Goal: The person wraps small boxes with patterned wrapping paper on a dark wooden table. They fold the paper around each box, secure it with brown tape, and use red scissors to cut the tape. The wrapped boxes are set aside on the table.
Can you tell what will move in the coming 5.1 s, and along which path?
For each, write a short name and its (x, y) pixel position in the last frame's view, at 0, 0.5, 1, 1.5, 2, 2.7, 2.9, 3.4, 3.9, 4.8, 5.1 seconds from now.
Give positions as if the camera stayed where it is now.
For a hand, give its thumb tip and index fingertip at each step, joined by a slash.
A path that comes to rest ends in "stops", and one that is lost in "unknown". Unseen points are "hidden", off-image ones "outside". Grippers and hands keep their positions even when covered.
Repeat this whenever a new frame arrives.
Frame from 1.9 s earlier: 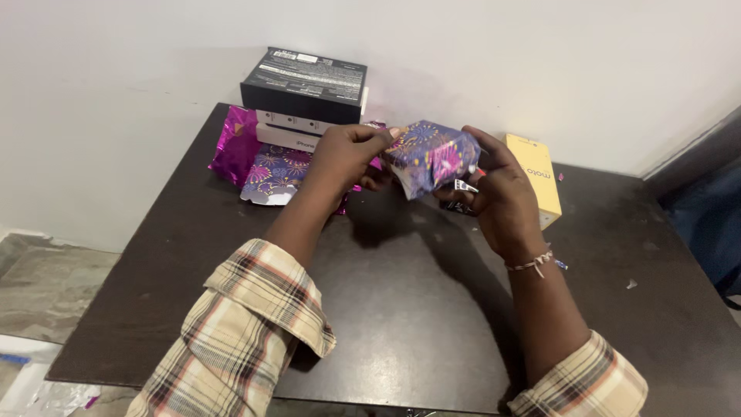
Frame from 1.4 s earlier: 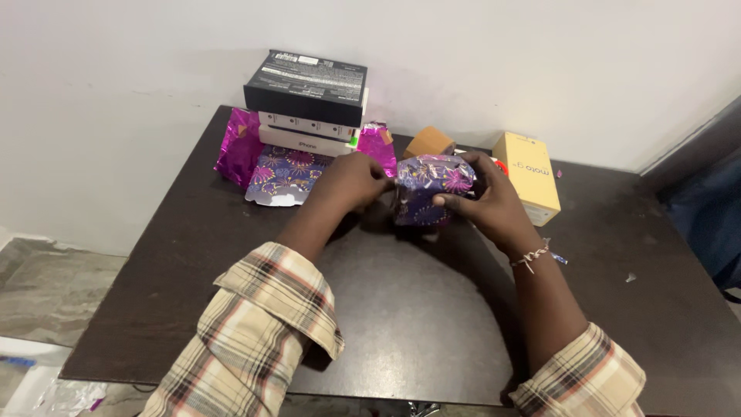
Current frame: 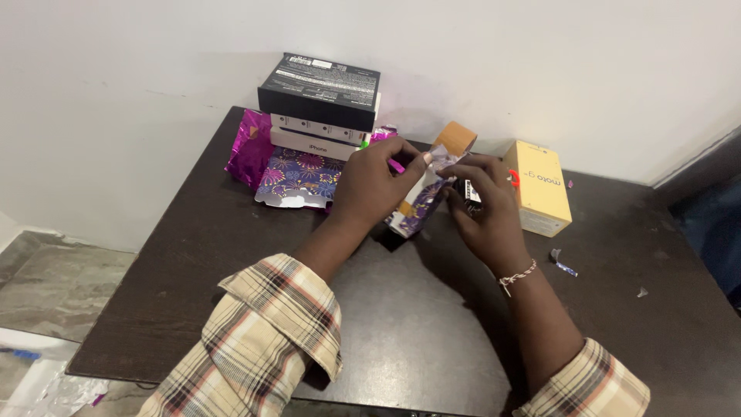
small box wrapped in purple firework paper: (421, 197) (419, 200) (425, 199) (419, 198) (416, 200) (421, 200) (420, 200) (426, 199) (433, 198) (431, 199) (438, 204)
left hand: (430, 157)/(416, 160) (425, 159)/(418, 162) (443, 185)/(436, 164) (419, 172)/(411, 159) (413, 173)/(415, 165) (405, 177)/(421, 165) (411, 173)/(419, 167) (417, 177)/(419, 162) (430, 185)/(426, 154) (430, 186)/(428, 160) (431, 177)/(427, 165)
right hand: (448, 194)/(445, 173) (441, 196)/(439, 174) (449, 184)/(457, 186) (470, 173)/(480, 166) (431, 196)/(431, 181) (436, 192)/(435, 181) (434, 188)/(438, 177) (444, 181)/(458, 160) (465, 183)/(478, 167) (459, 179)/(469, 174) (452, 185)/(469, 182)

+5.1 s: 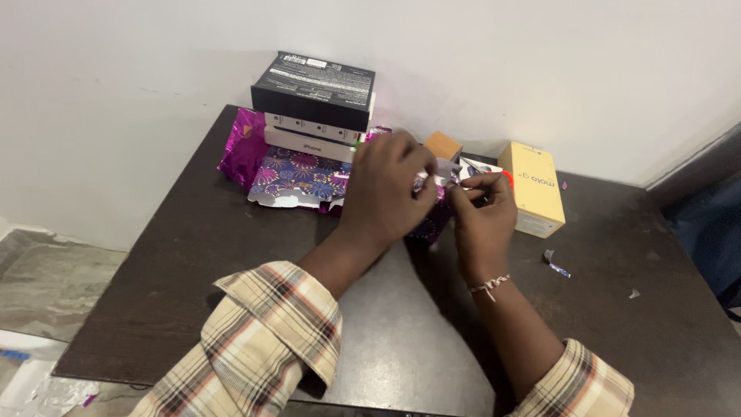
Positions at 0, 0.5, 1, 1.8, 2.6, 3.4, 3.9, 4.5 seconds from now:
small box wrapped in purple firework paper: (437, 206) (433, 189) (423, 195) (424, 193) (424, 205) (432, 203) stops
left hand: (430, 179)/(426, 166) (447, 197)/(426, 185) (428, 189)/(422, 180) (423, 177)/(416, 154) (424, 190)/(426, 165) (440, 188)/(425, 188) (449, 205)/(433, 196) (442, 196)/(436, 189)
right hand: (451, 187)/(468, 184) (469, 176)/(454, 168) (461, 188)/(451, 180) (444, 182)/(455, 161) (440, 186)/(449, 180) (497, 173)/(494, 174) (464, 170)/(472, 181) (455, 187)/(469, 179)

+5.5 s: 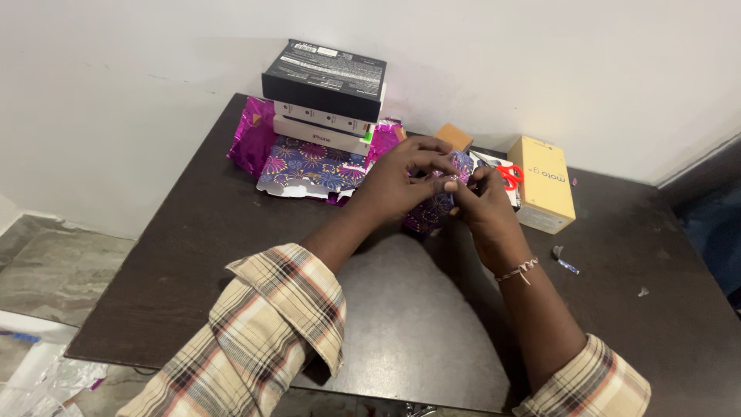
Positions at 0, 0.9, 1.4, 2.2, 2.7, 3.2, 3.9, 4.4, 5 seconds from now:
left hand: (454, 189)/(454, 175) (450, 183)/(437, 180) (448, 177)/(439, 174) (442, 181)/(437, 170) (445, 180)/(439, 172) (447, 178)/(436, 165) (443, 179)/(440, 144) (440, 176)/(460, 149) (443, 169)/(451, 160)
right hand: (453, 181)/(471, 178) (449, 181)/(460, 187) (471, 163)/(461, 181) (460, 180)/(460, 182) (461, 182)/(461, 184) (456, 177)/(478, 158) (468, 180)/(481, 154) (469, 172)/(463, 164) (460, 168)/(457, 175)

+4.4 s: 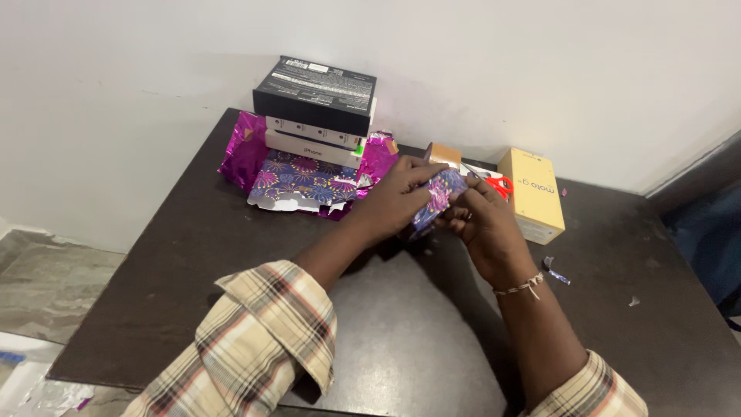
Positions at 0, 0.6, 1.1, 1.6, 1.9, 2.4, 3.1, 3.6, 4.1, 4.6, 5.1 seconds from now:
small box wrapped in purple firework paper: (435, 202) (419, 213) (422, 219) (420, 223) (416, 220) (419, 223) (422, 218) (418, 223) stops
left hand: (431, 192)/(450, 165) (434, 185)/(442, 176) (436, 195)/(444, 187) (437, 199)/(455, 188) (427, 191)/(445, 174) (418, 184)/(432, 165) (421, 183)/(429, 173) (422, 191)/(434, 188) (422, 190)/(435, 188) (421, 196)/(442, 190) (414, 192)/(433, 188)
right hand: (459, 188)/(453, 179) (451, 184)/(448, 190) (457, 194)/(455, 204) (456, 199)/(460, 203) (464, 203)/(459, 204) (443, 203)/(450, 186) (441, 208)/(443, 188) (451, 194)/(447, 195) (448, 201)/(445, 188) (455, 198)/(454, 180) (446, 205)/(448, 191)

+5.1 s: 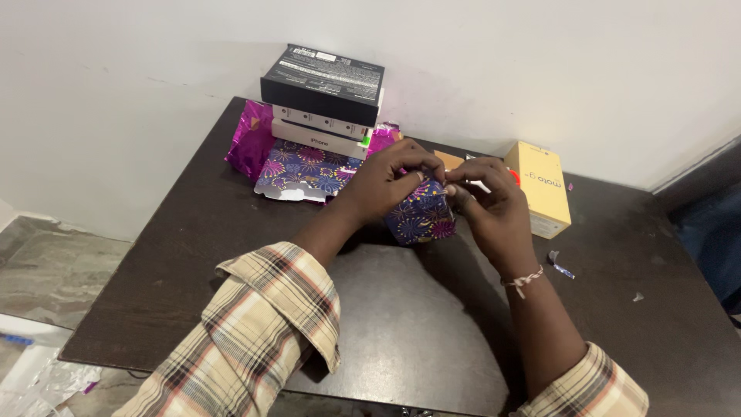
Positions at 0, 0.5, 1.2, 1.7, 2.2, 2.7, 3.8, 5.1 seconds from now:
small box wrapped in purple firework paper: (421, 212) (421, 211) (419, 209) (419, 210) (426, 207) (380, 231) (381, 259) (381, 259)
roll of brown tape: (449, 162) (449, 162) (449, 162) (449, 162) (449, 162) (441, 177) (437, 167) (438, 174)
left hand: (417, 180)/(436, 177) (417, 178)/(437, 172) (417, 177)/(433, 174) (416, 180)/(433, 167) (419, 179)/(431, 169) (391, 189)/(399, 188) (433, 171)/(428, 172) (426, 207)/(418, 197)
right hand: (449, 193)/(452, 180) (444, 194)/(446, 189) (444, 193)/(440, 174) (444, 195)/(438, 179) (493, 173)/(490, 163) (446, 187)/(461, 169) (448, 189)/(466, 149) (442, 198)/(456, 206)

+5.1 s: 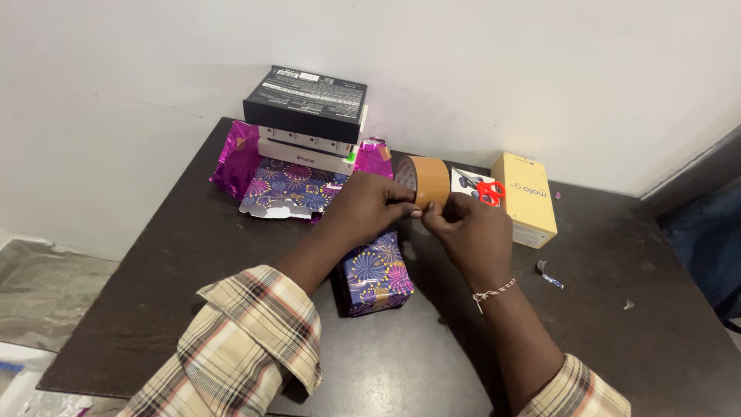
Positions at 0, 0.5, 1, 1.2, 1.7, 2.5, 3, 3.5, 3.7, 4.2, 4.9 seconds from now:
roll of brown tape: (423, 184) (403, 175) (409, 174) (420, 170) (429, 162) (425, 171) (417, 170) (405, 173) (403, 176) (412, 181) (405, 184)
left hand: (417, 215)/(409, 206) (412, 198)/(407, 189) (423, 206)/(417, 194) (427, 208)/(421, 193) (421, 205)/(417, 190) (417, 204)/(412, 192) (414, 203)/(411, 190) (410, 203)/(403, 191) (410, 206)/(405, 192) (402, 201)/(403, 189) (379, 182)/(393, 170)
right hand: (433, 205)/(447, 213) (436, 192)/(440, 186) (433, 197)/(442, 195) (439, 189)/(452, 187) (439, 196)/(446, 180) (433, 194)/(445, 186) (433, 191)/(438, 180) (420, 196)/(428, 184) (421, 194)/(428, 188) (435, 191)/(439, 195) (442, 190)/(448, 174)

